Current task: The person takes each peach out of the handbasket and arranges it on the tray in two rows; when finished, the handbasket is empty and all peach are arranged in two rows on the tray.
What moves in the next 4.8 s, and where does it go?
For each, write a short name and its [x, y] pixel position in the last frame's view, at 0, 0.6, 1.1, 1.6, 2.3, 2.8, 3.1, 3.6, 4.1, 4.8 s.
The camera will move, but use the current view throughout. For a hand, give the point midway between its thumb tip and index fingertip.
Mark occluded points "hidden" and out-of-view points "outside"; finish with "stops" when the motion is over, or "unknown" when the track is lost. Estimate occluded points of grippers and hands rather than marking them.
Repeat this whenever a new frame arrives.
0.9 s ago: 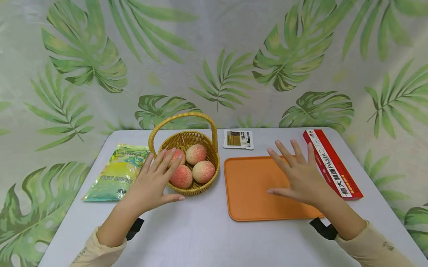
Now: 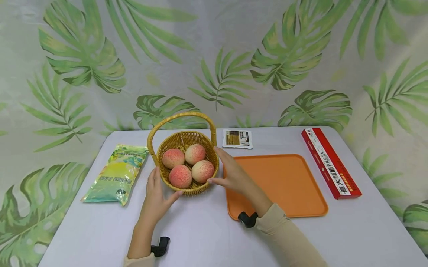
pink and cream peach: [203, 171] [203, 171] [202, 171] [202, 171] [209, 164] [246, 159] [247, 164] [247, 164] [247, 165] [248, 168]
right hand: [213, 164] [206, 166] [203, 169] [202, 169] [211, 163] [247, 158] [249, 161] stops

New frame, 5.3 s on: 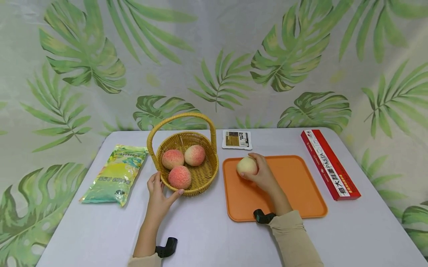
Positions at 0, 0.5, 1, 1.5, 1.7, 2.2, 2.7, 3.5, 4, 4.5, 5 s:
pink and cream peach: [180, 177] [180, 177] [180, 177] [180, 177] [180, 177] [180, 177] [180, 177] [179, 178] [179, 172] [211, 152] [269, 151]
right hand: [247, 163] [238, 153] [200, 159] [193, 164] [191, 164] [187, 167] [183, 171] [180, 174] [181, 168] [216, 151] [272, 148]

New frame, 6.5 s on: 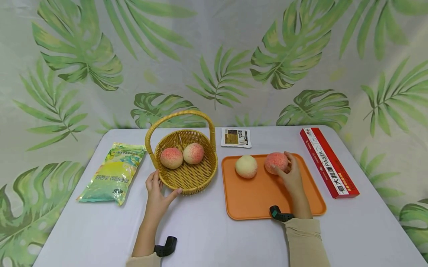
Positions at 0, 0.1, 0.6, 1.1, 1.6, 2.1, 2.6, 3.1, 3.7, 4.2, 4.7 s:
pink and cream peach: [276, 163] [277, 163] [288, 169] stops
pink and cream peach: [193, 154] [193, 154] [193, 154] [193, 154] [193, 154] [194, 154] [193, 154] [192, 154] [192, 155] [194, 153] [229, 161]
right hand: [281, 158] [282, 157] [279, 146] [227, 139] [194, 148] [192, 149] [192, 150] [192, 150] [192, 151] [195, 150] [231, 160]

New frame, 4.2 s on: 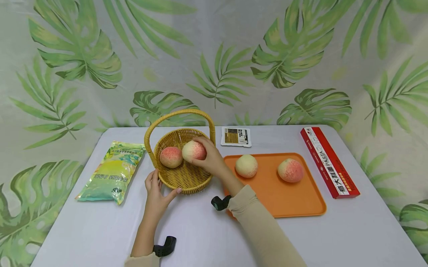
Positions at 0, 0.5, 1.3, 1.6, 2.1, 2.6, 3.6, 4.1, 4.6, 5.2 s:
pink and cream peach: [194, 152] [229, 161] [254, 196] [253, 196] [253, 198] stops
right hand: [195, 149] [231, 160] [256, 196] [255, 195] [253, 196] [256, 191] [191, 150] [183, 150] [180, 151] [178, 154]

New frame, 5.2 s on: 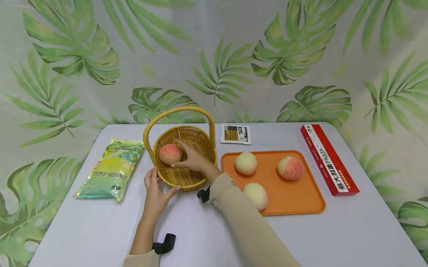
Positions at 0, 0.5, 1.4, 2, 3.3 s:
pink and cream peach: [171, 154] [170, 155] [170, 160] [197, 153] [293, 191]
right hand: [177, 152] [175, 153] [173, 156] [199, 152] [294, 186]

